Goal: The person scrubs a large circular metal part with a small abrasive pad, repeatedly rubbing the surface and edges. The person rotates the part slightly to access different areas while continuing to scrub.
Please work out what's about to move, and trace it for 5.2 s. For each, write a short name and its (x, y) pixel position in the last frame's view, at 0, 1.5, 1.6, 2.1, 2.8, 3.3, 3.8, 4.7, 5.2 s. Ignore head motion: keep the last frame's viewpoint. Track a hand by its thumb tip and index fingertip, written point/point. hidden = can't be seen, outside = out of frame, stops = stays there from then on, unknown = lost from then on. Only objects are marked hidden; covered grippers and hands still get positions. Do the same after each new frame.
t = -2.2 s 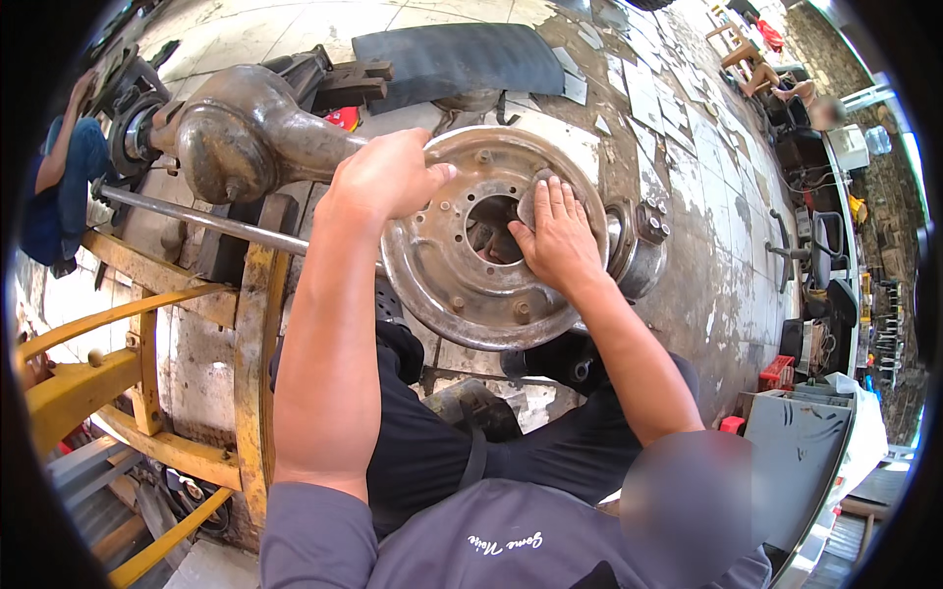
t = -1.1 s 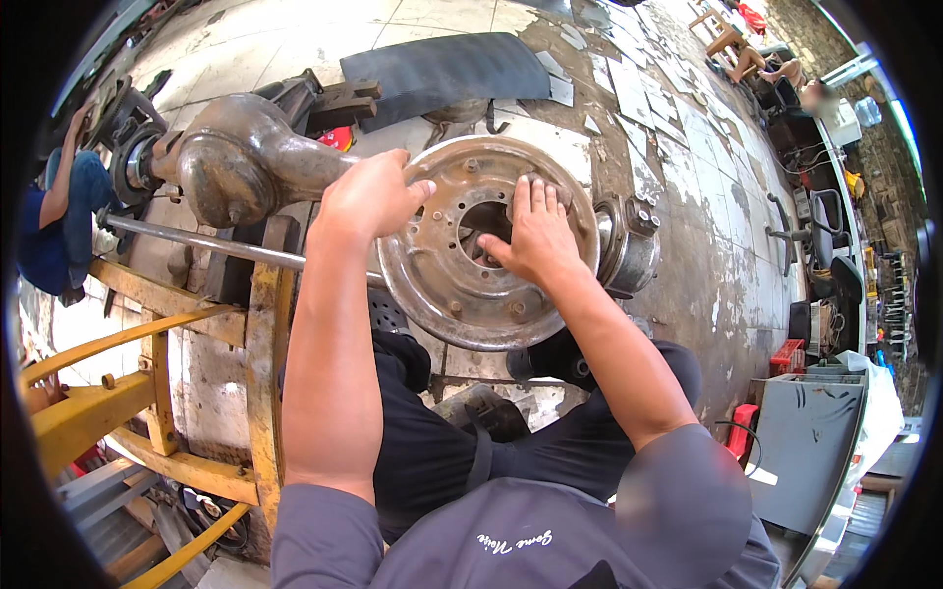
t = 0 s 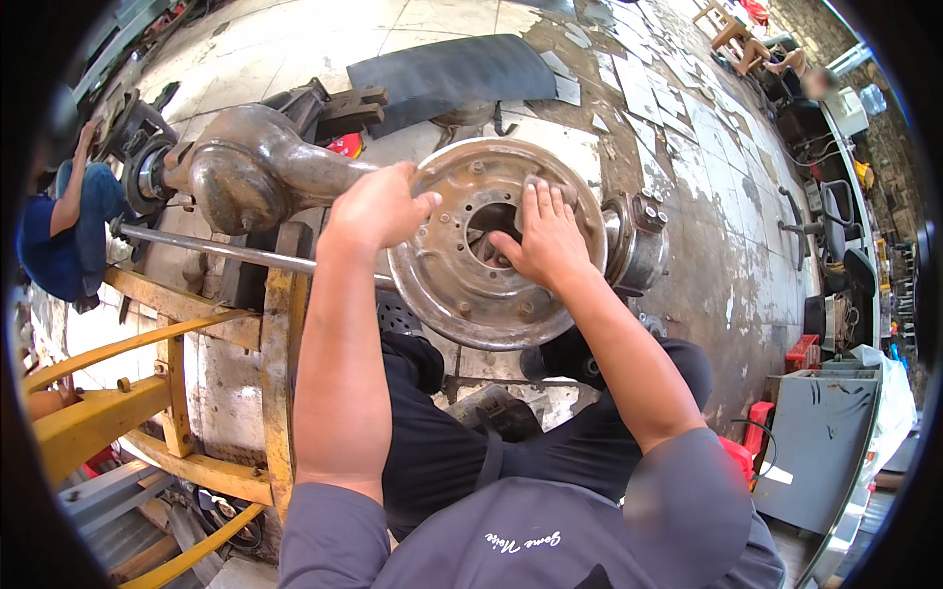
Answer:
small abrasive sanding pad: (547, 196) (552, 194) (547, 195) (551, 195) (552, 193) (554, 199) (554, 195) (562, 216) (559, 205)
right hand: (496, 237)/(536, 184) (503, 229)/(543, 179) (496, 230)/(537, 182) (501, 224)/(544, 180) (502, 216)/(537, 177) (495, 232)/(537, 186) (496, 218)/(540, 180) (506, 249)/(548, 200) (505, 238)/(545, 193)

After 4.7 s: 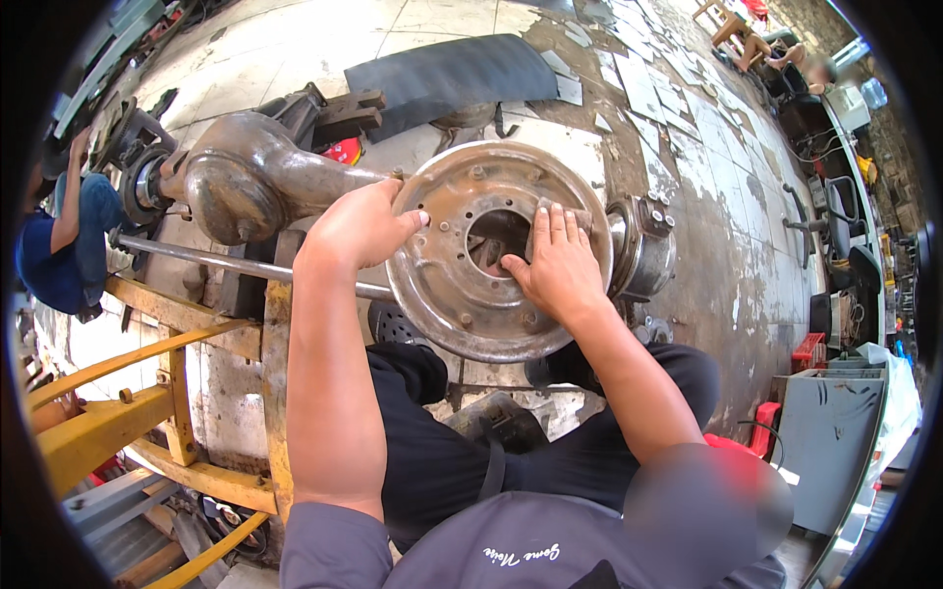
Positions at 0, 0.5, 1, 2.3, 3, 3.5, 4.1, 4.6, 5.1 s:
small abrasive sanding pad: (561, 218) (558, 206) (551, 198) (551, 201) (551, 198) (553, 201) (556, 205) (552, 197) (551, 195)
left hand: (417, 217)/(395, 191) (419, 214)/(395, 189) (428, 217)/(404, 191) (439, 218)/(411, 191) (431, 226)/(411, 201) (437, 225)/(410, 198) stops
right hand: (505, 254)/(547, 202) (503, 243)/(543, 195) (506, 237)/(535, 189) (518, 245)/(539, 191) (526, 235)/(537, 185) unknown

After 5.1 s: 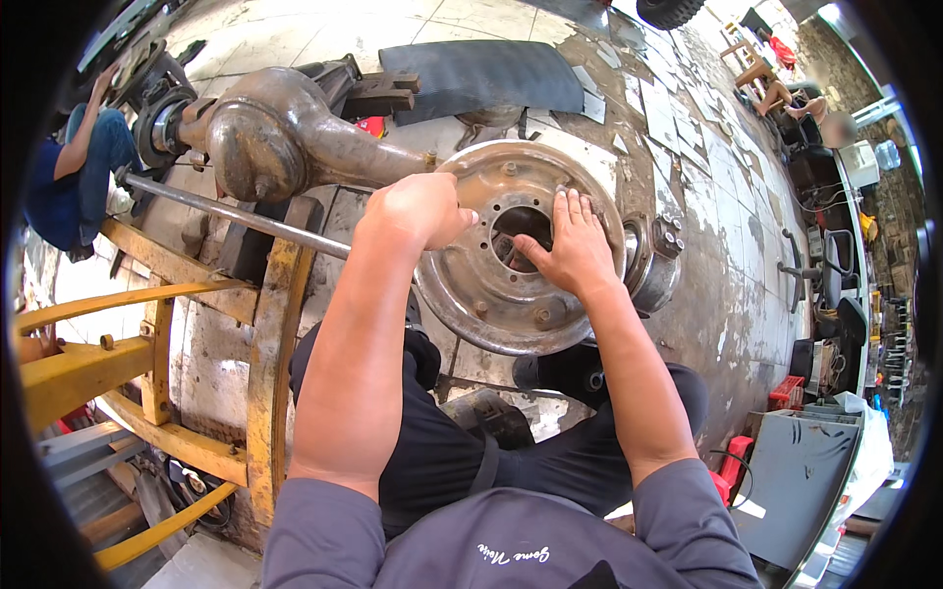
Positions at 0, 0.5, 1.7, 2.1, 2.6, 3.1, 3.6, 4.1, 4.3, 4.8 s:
small abrasive sanding pad: (573, 205) (578, 222) (574, 205) (601, 167) (577, 184) (576, 179) (573, 190) (575, 183) stops
right hand: (521, 240)/(566, 192) (518, 252)/(566, 208) (527, 225)/(562, 192) (577, 190)/(590, 155) (534, 208)/(563, 170) (526, 205)/(563, 165) (526, 218)/(559, 180) (528, 207)/(554, 170) (528, 196)/(556, 162) (526, 206)/(556, 169)

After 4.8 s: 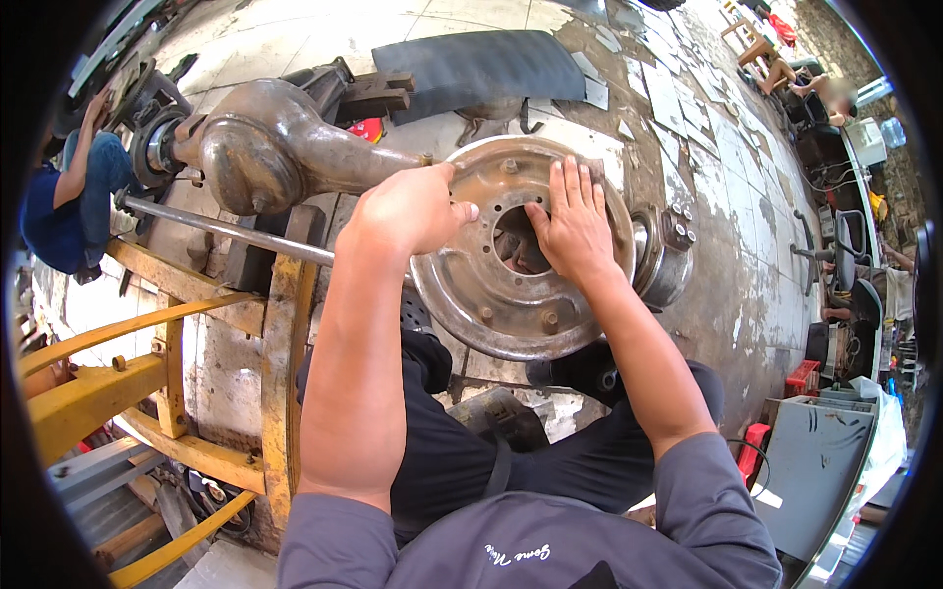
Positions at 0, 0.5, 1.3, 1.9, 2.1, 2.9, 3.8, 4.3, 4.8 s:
small abrasive sanding pad: (581, 174) (577, 168) (586, 198) (593, 154) (555, 164) (615, 137) (564, 176) (604, 259) (478, 176)
left hand: (466, 213)/(441, 180) (467, 216)/(442, 183) (466, 208)/(440, 177) (465, 205)/(441, 176) (467, 207)/(446, 177) (467, 206)/(443, 177) (462, 209)/(440, 175) (563, 255)/(545, 220) (470, 199)/(462, 180)
right hand: (529, 203)/(558, 162) (529, 192)/(556, 155) (565, 218)/(577, 185) (576, 189)/(569, 151) (555, 201)/(546, 167) (583, 167)/(590, 136) (562, 196)/(557, 168) (631, 234)/(606, 220) (650, 223)/(647, 197)

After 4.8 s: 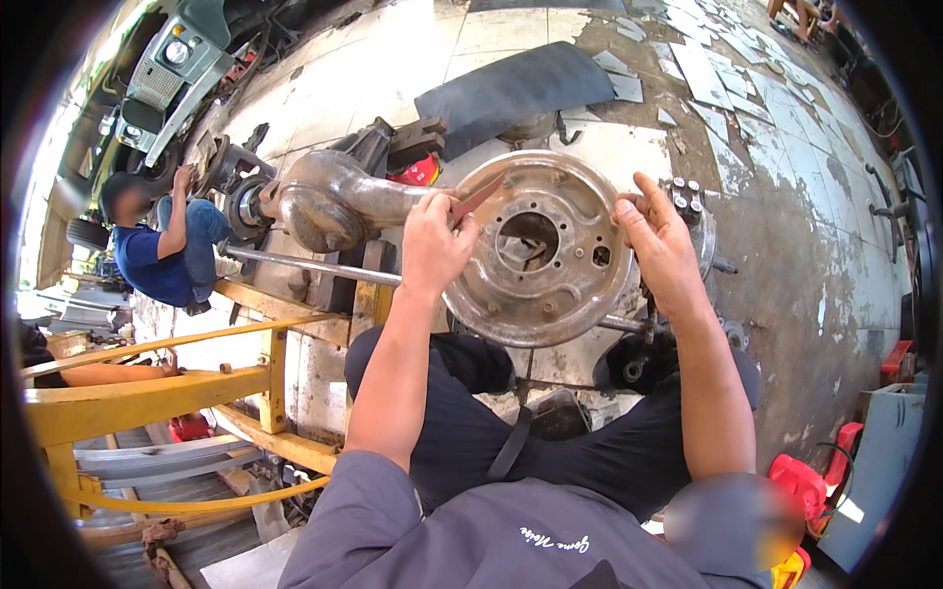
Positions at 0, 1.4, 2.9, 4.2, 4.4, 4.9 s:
small abrasive sanding pad: (476, 197) (478, 208) (501, 205) (493, 204) stops
left hand: (472, 217)/(465, 203) (533, 224)/(484, 193) (555, 217)/(518, 191) (549, 215)/(513, 190) (548, 218)/(514, 191) (542, 222)/(512, 194)
right hand: (619, 204)/(633, 179) (607, 227)/(621, 184) (586, 257)/(602, 200) (576, 268)/(590, 212) (576, 268)/(590, 214) (604, 256)/(618, 208)

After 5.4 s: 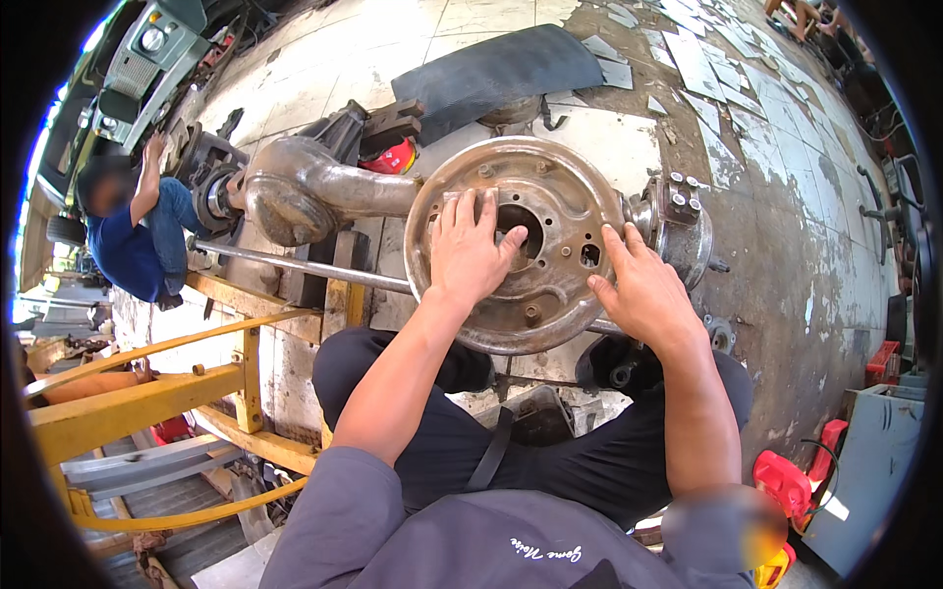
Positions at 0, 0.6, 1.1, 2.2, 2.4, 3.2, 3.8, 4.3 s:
small abrasive sanding pad: (467, 205) (495, 206) (468, 209) (430, 181) (426, 178) (426, 173) (442, 179) (421, 191)
left hand: (522, 232)/(484, 193) (532, 238)/(490, 190) (503, 239)/(469, 199) (473, 204)/(428, 170) (470, 196)/(422, 168) (467, 190)/(414, 170) (470, 199)/(421, 173) (462, 191)/(414, 173)
right hand: (599, 280)/(615, 228) (594, 278)/(607, 227) (588, 276)/(600, 224) (579, 285)/(587, 231) (580, 285)/(588, 229) unknown

